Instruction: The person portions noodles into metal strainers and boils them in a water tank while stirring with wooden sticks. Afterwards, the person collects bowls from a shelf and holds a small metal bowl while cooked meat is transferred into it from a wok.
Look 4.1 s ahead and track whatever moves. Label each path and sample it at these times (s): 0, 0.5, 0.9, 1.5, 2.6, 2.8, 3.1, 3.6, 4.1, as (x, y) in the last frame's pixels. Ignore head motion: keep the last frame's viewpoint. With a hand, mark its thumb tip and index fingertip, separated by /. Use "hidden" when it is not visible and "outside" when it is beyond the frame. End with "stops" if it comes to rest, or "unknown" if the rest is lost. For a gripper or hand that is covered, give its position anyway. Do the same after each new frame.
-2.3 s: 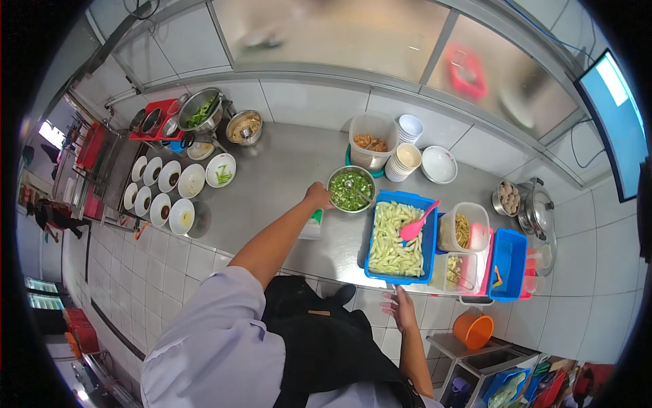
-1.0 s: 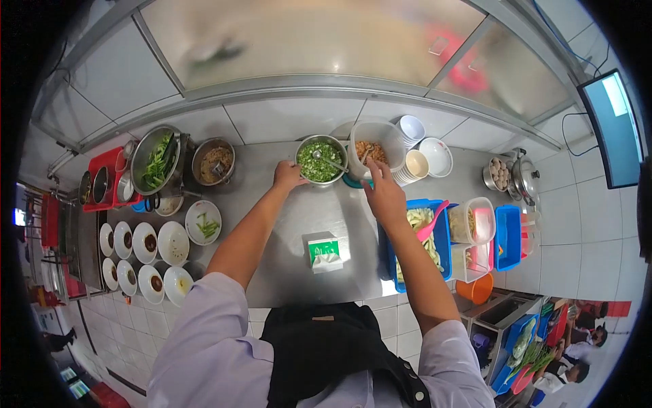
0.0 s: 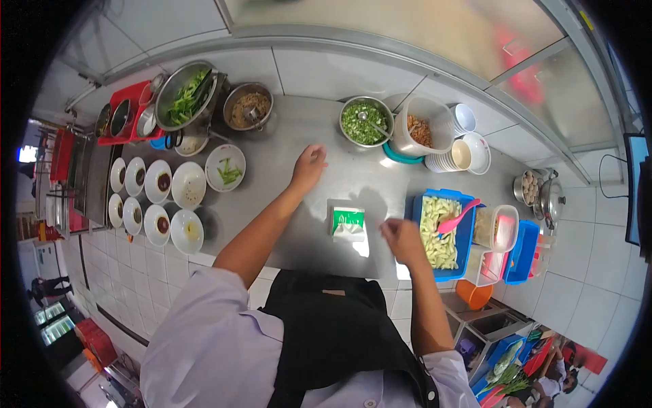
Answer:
green and white tissue pack: (348, 223) (338, 225) (379, 199) (393, 185) stops
white ceramic bowl with red markings: hidden hidden hidden hidden (345, 233) (349, 241) (347, 254) (356, 273) (324, 317)
left hand: (324, 151)/(324, 150) (301, 295)/(299, 288) (296, 353)/(296, 352) (331, 373)/(339, 376) (314, 294)/(317, 293) (325, 271)/(329, 267) (333, 259)/(337, 253) (343, 279)/(340, 270) (312, 323)/(309, 315)
right hand: (380, 223)/(388, 227) (342, 242)/(329, 209) (374, 210)/(366, 177) (309, 301)/(303, 297) (347, 244)/(353, 235) (351, 251)/(356, 245) (355, 258)/(361, 255) (366, 290)/(361, 289) (341, 252)/(347, 238)

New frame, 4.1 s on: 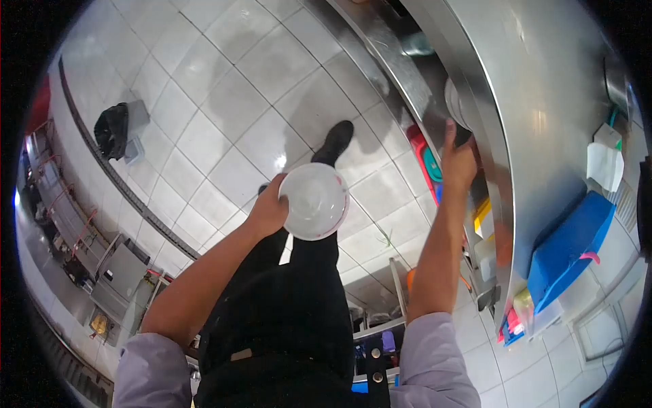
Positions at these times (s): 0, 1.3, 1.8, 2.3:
white ceramic bowl with red markings: (313, 201) (283, 192) (382, 263) hidden
white ceramic bowl with red markings: (457, 105) (474, 163) (435, 255) (587, 348)
left hand: (282, 195)/(287, 176) (257, 191)/(255, 168) (297, 202)/(295, 161) unknown
right hand: (452, 131)/(475, 124) (460, 177)/(466, 184) (421, 281)/(433, 273) (530, 399)/(543, 384)

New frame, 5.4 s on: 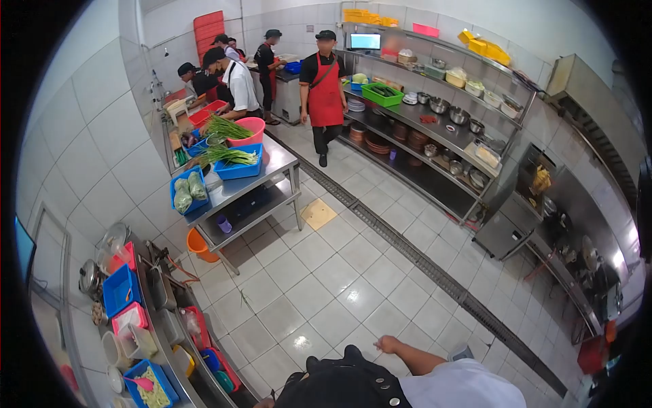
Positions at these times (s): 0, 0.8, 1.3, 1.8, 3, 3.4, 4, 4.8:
left hand: (283, 401)/(282, 401) outside outside outside (446, 358)/(444, 360) (476, 299)/(476, 303) (514, 270)/(511, 276) (543, 273)/(542, 278)
right hand: (371, 344)/(378, 349) (341, 331)/(346, 331) (334, 341)/(338, 342) (361, 366)/(366, 366) (472, 383)/(468, 388) (458, 392)/(457, 389) (497, 360)/(495, 360) (541, 357)/(537, 361)

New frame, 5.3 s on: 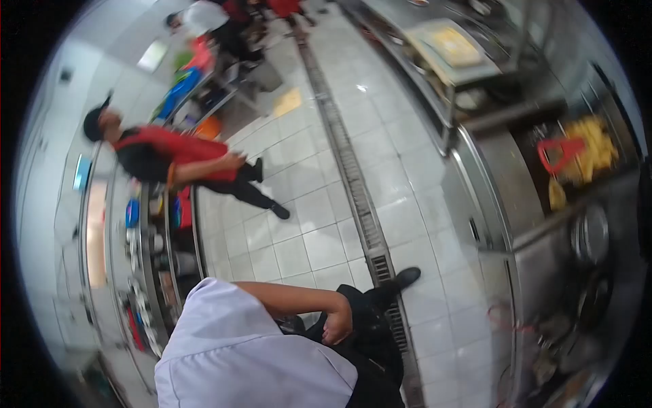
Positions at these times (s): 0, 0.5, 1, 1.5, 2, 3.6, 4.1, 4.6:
left hand: (321, 343)/(323, 344) (349, 401)/(351, 399) (354, 391)/(354, 392) (334, 398)/(332, 397) (351, 392)/(351, 392) unknown
right hand: (396, 404)/(396, 401) (468, 398)/(466, 394) outside outside outside unknown

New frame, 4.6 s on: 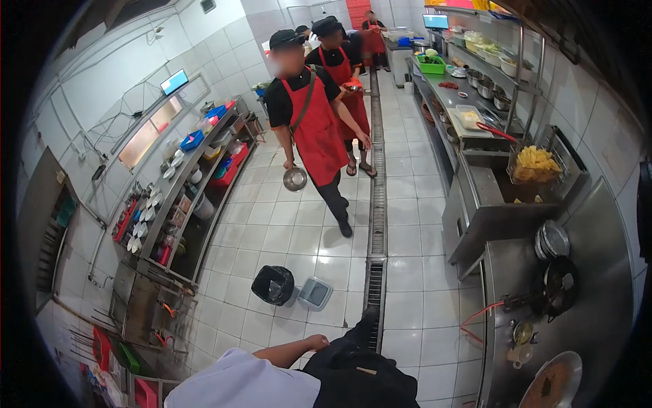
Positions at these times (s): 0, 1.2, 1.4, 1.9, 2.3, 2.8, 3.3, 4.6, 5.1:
long metal wok spatula: hidden (539, 406) outside outside outside outside outside outside outside
small stainless steel bowl: (295, 180) (295, 180) (295, 180) (295, 180) (295, 180) (497, 387) (489, 391) (534, 389) (534, 387)

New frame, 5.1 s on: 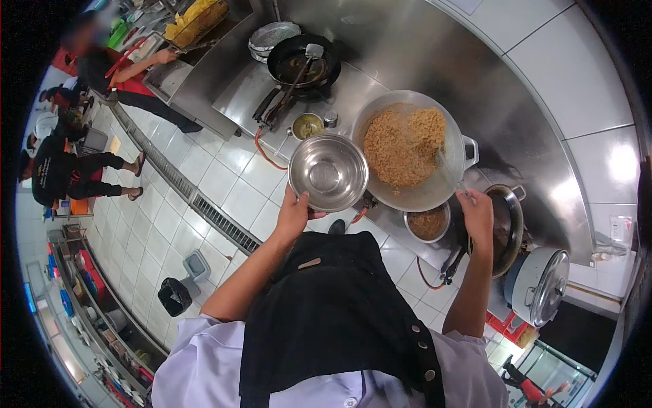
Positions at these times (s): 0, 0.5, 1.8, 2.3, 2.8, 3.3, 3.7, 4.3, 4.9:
long metal wok spatula: (446, 165) (447, 164) (418, 175) (421, 179) (416, 181) (428, 175) (429, 174) (417, 186) (389, 192)
small stainless steel bowl: (328, 172) (334, 179) (317, 201) (313, 195) (182, 179) (163, 200) (298, 166) (391, 164) (355, 172)
left hand: (307, 193)/(300, 173) (311, 196)/(307, 181) (298, 216)/(289, 197) (295, 209)/(285, 192) (185, 209)/(179, 200) (170, 226)/(165, 218) (275, 189)/(275, 177) (366, 174)/(366, 160) (328, 185)/(328, 168)
right hand: (458, 193)/(461, 195) (463, 193)/(466, 194) (437, 209)/(437, 206) (435, 207)/(433, 204) (428, 210)/(429, 213) (435, 204)/(439, 201) (450, 210)/(450, 210) (437, 223)/(441, 212) (419, 238)/(416, 220)

